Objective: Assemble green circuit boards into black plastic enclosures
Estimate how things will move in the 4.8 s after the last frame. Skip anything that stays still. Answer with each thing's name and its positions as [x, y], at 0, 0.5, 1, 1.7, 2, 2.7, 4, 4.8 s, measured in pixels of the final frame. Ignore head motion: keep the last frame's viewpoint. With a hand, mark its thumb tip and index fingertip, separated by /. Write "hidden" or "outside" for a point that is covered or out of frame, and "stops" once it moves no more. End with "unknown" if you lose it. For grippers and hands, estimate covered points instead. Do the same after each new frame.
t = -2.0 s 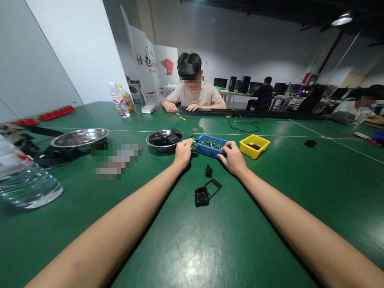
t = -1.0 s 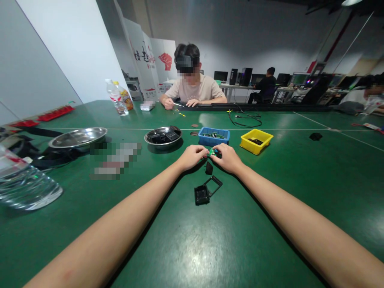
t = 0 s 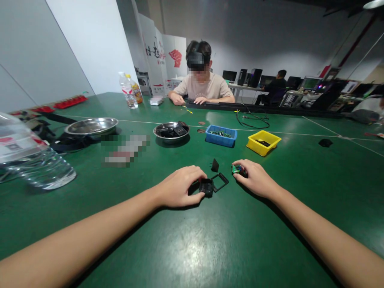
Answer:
black plastic enclosure box: [205, 188] [201, 178] [201, 180] [201, 180] [201, 179] stops
black rectangular plastic frame: [219, 182] [219, 182] [217, 183] [224, 181] [224, 179] [224, 180] [221, 179] [231, 182]
left hand: [203, 195]/[206, 185] [197, 185]/[200, 176] [198, 187]/[203, 174] [198, 186]/[203, 177] [200, 186]/[203, 176] [205, 187]/[192, 175] [200, 183]/[200, 174] [200, 183]/[200, 175]
right hand: [234, 174]/[231, 167] [239, 174]/[231, 167] [230, 185]/[223, 181] [227, 188]/[221, 188] [229, 185]/[222, 186] [228, 186]/[223, 187] [231, 180]/[224, 183] [225, 185]/[221, 183]

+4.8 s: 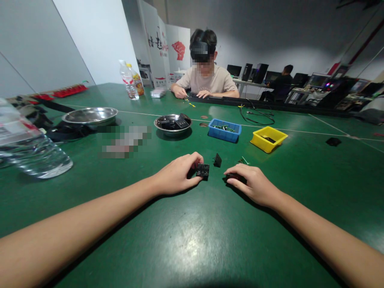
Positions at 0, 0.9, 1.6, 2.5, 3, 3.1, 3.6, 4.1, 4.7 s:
black rectangular plastic frame: [234, 178] [236, 174] [231, 171] [235, 180] [237, 174] [239, 171] [229, 169] [229, 169] [229, 160]
right hand: [227, 180]/[224, 178] [233, 175]/[233, 175] [235, 171]/[233, 171] [230, 180]/[226, 175] [229, 178]/[230, 182] [230, 175]/[230, 178] [230, 170]/[237, 181] [233, 166]/[226, 167] [238, 162]/[232, 160]

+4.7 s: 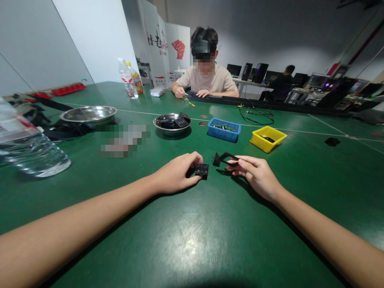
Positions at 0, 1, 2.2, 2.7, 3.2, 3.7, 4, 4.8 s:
black rectangular plastic frame: [229, 159] [227, 163] [228, 170] stops
right hand: [237, 161]/[231, 159] [232, 171]/[232, 160] [228, 180]/[228, 183] stops

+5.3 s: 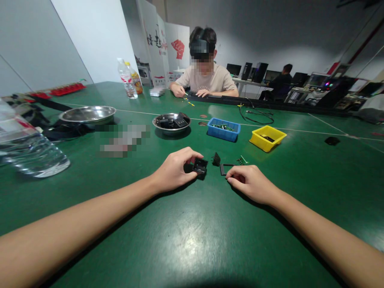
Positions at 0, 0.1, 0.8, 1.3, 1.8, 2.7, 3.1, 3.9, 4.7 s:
black plastic cover with prongs: [216, 159] [216, 159] [216, 159] [216, 159] [216, 159] [212, 161] [212, 163] [220, 167] [222, 163]
left hand: [198, 170]/[202, 161] [199, 170]/[203, 161] [201, 173]/[202, 163] [201, 174]/[203, 162] [202, 174]/[205, 162] [203, 174]/[206, 164] [203, 181]/[208, 169] [201, 174]/[204, 163] [201, 174]/[205, 163]
right hand: [229, 180]/[226, 182] [230, 180]/[227, 182] [240, 163]/[238, 165] [242, 163]/[239, 157] [236, 163]/[233, 152] [221, 170]/[216, 162] [219, 175]/[211, 163] [225, 164]/[220, 165] [226, 166]/[224, 163]

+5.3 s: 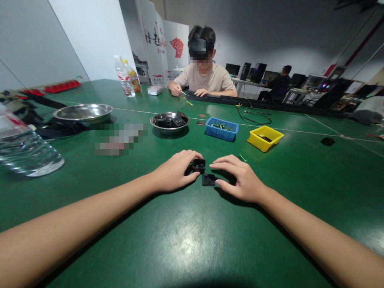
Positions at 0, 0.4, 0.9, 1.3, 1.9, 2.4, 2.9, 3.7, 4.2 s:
black plastic cover with prongs: [209, 180] [216, 179] [214, 176] [218, 181] [219, 169] [216, 177] [220, 179] [218, 169] [217, 169]
right hand: [216, 182]/[209, 171] [215, 185]/[215, 185] [215, 182]/[217, 180] [214, 185]/[211, 181] [224, 166]/[218, 163] [223, 167]/[218, 167] [214, 183]/[210, 180] [217, 175]/[209, 164] [223, 173]/[219, 167]

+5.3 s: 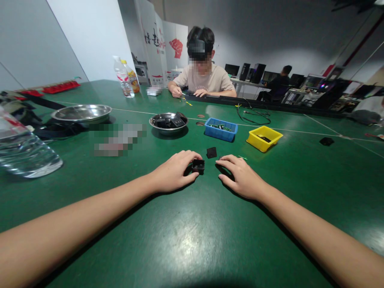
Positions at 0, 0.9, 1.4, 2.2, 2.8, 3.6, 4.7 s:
small green circuit board: [243, 158] [242, 159] [245, 151] [242, 154] [238, 154] [239, 153] [242, 152]
black rectangular plastic frame: [224, 169] [223, 159] stops
right hand: [220, 176]/[214, 164] [242, 161]/[238, 156] [241, 154]/[240, 151] [241, 158]/[242, 153] [241, 157]/[243, 152] [238, 160]/[237, 150] [238, 157]/[237, 149]

